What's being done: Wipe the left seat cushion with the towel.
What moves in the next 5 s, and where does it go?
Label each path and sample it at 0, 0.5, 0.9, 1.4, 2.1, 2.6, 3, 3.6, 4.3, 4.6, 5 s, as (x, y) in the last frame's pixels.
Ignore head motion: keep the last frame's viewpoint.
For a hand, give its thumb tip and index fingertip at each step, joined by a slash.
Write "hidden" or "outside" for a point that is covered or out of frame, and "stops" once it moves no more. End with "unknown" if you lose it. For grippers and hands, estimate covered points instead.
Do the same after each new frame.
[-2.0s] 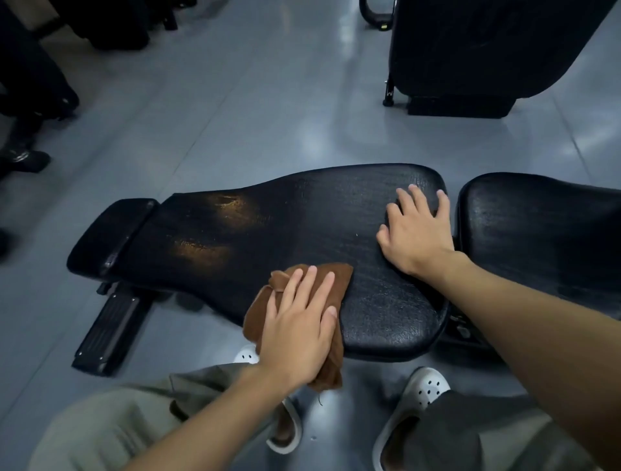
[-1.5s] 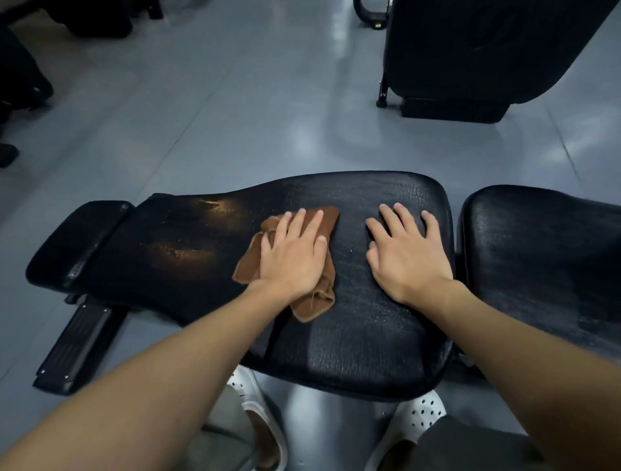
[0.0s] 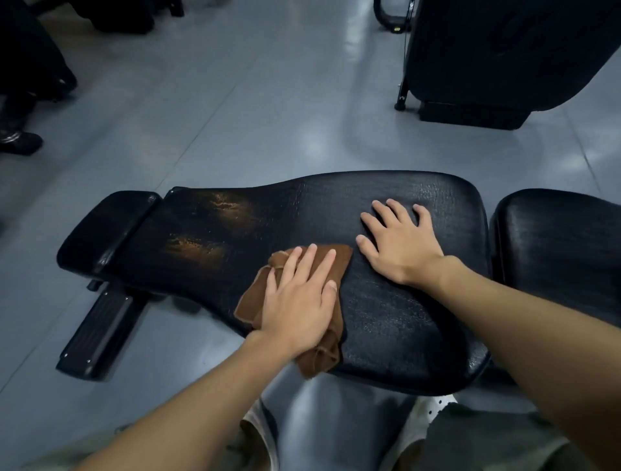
brown towel: (296, 304) (308, 219) (312, 205) (289, 280) (271, 276) (284, 202) (276, 223) (250, 307) (255, 253) (266, 212) (264, 206)
left hand: (329, 279)/(329, 247) (335, 195)/(332, 175) (336, 183)/(332, 168) (321, 258)/(319, 230) (301, 250)/(302, 224) (308, 178)/(306, 164) (301, 203)/(298, 184) (275, 292)/(277, 260) (279, 227)/(280, 206) (288, 189)/(290, 172) (287, 191)/(289, 172)
right hand: (360, 235)/(364, 213) (357, 237)/(364, 211) (358, 237)/(363, 212) (357, 237)/(363, 211) (332, 234)/(337, 207) (333, 232)/(337, 206) (333, 233)/(337, 207) (333, 233)/(337, 210) (333, 233)/(339, 210) (299, 219)/(308, 201) (302, 223)/(314, 209)

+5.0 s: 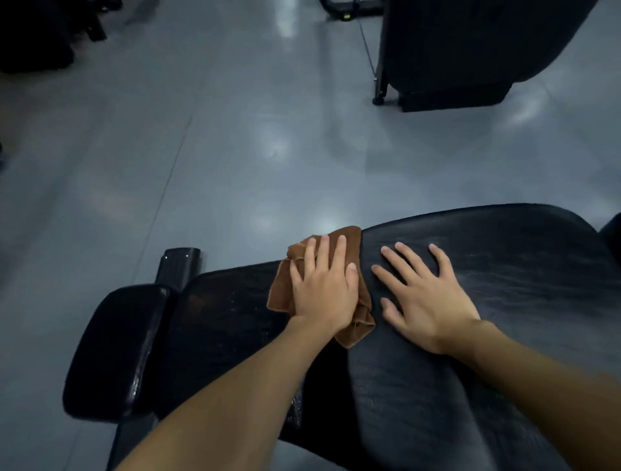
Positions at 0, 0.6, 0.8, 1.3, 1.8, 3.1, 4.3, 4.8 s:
brown towel: (323, 285) (308, 336) (301, 380) (292, 403) (301, 278) (267, 354) (234, 420) (237, 362)
left hand: (350, 261)/(339, 233) (339, 318)/(333, 282) (335, 367)/(329, 322) (327, 388)/(327, 338) (323, 264)/(322, 237) (292, 334)/(292, 299) (263, 419)/(267, 361) (263, 341)/(261, 306)
right hand: (384, 300)/(382, 272) (382, 302)/(378, 262) (355, 345)/(353, 297) (348, 359)/(349, 309) (348, 355)/(351, 305) (322, 338)/(322, 301) (320, 338)/(322, 303) (285, 339)/(288, 301)

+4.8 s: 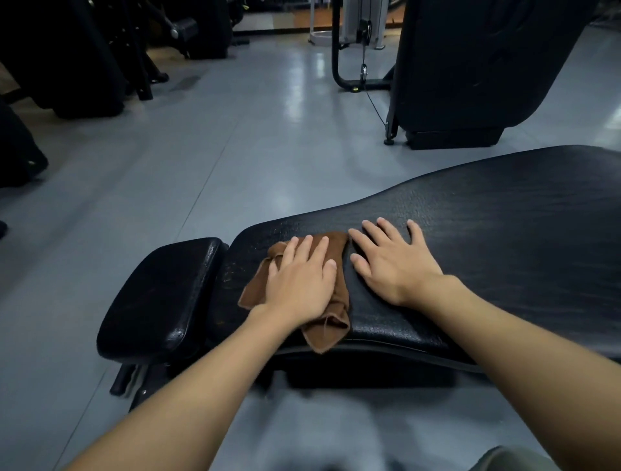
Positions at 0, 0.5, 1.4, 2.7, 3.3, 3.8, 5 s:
brown towel: (299, 287) (299, 235) (279, 326) (262, 286) (253, 319) (263, 244) (243, 311)
left hand: (329, 259)/(323, 235) (319, 210)/(314, 199) (321, 313)/(301, 273) (280, 257)/(281, 240) (269, 284)/(267, 262) (271, 217)/(276, 217) (253, 277)/(250, 257)
right hand: (353, 253)/(352, 227) (354, 253)/(351, 229) (341, 244)/(345, 233) (325, 251)/(323, 233) stops

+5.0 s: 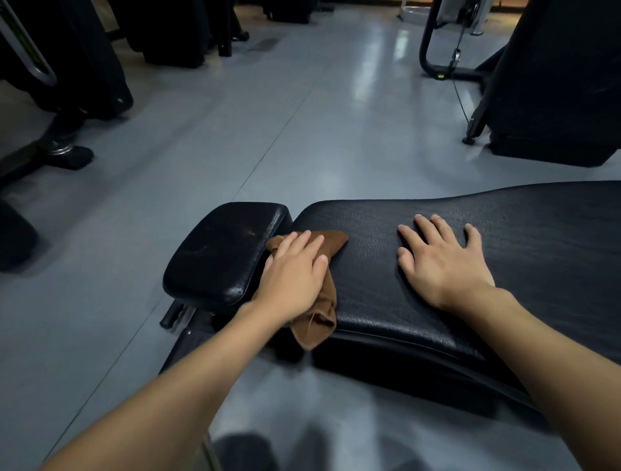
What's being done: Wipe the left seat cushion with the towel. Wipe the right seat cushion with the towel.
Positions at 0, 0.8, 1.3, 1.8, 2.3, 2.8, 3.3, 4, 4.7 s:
brown towel: (303, 284) (313, 236) (298, 304) (332, 303) (320, 288) (320, 227) (394, 221) (466, 262) (556, 237)
left hand: (321, 253)/(319, 232) (325, 213)/(323, 199) (315, 284)/(313, 258) (363, 273)/(368, 257) (277, 265)/(295, 229) (325, 284)/(300, 214) (306, 235)/(303, 243) (379, 264)/(382, 245) (449, 289)/(422, 241)
right hand: (403, 246)/(401, 223) (402, 245)/(402, 226) (404, 245)/(402, 225) (404, 239)/(404, 216) (326, 309)/(313, 273) (291, 232)/(290, 213) (370, 228)/(364, 210) (418, 235)/(437, 225) (510, 206)/(527, 195)

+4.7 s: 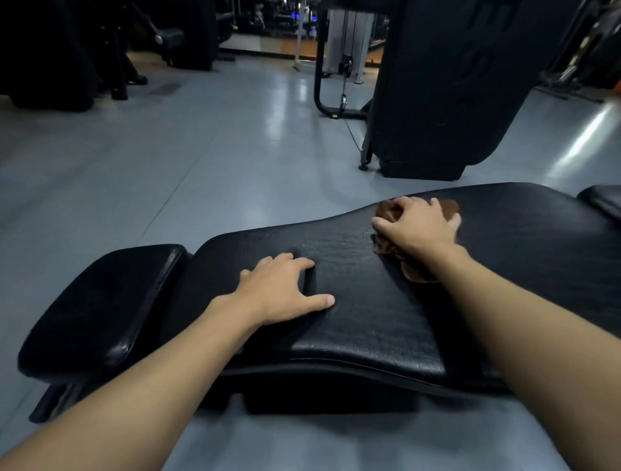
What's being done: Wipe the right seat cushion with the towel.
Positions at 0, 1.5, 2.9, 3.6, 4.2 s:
brown towel: (415, 238) (386, 322) (494, 225) outside (581, 328)
left hand: (335, 299)/(313, 259) (327, 265)/(347, 247) (398, 299)/(380, 253) (448, 332)/(437, 271) (401, 301)/(398, 238)
right hand: (377, 217)/(391, 207) (345, 305)/(343, 270) (462, 215)/(458, 199) (584, 272)/(576, 246) (547, 296)/(543, 271)

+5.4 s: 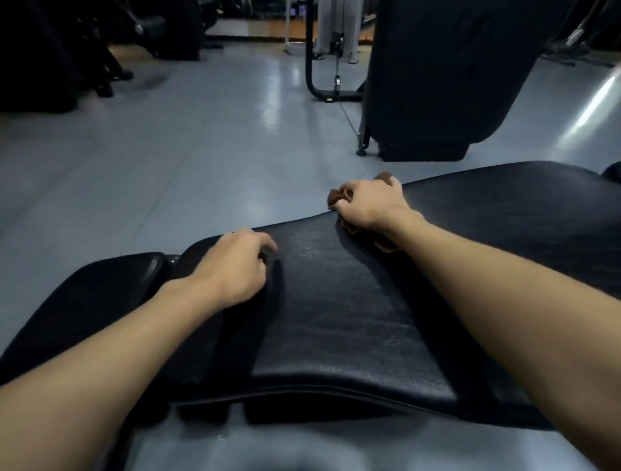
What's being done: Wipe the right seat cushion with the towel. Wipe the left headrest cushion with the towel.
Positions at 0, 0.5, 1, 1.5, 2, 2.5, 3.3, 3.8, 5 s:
brown towel: (367, 211) (205, 270) (65, 300) (69, 334) (93, 304) (99, 308) (124, 278) (86, 329) (89, 325)
left hand: (256, 260)/(278, 247) (137, 281)/(157, 267) (63, 255)/(67, 270) (87, 311)/(82, 282) (125, 280)/(137, 251) (128, 283)/(140, 253) (132, 253)/(140, 239) (116, 303)/(126, 280) (115, 293)/(121, 277)
right hand: (342, 197)/(343, 199) (175, 267)/(168, 247) (31, 288)/(67, 237) (161, 272)/(167, 249) (163, 271)/(173, 252) (162, 273)/(174, 257) (157, 273)/(169, 237) (157, 277)/(166, 242) (159, 274)/(153, 265)

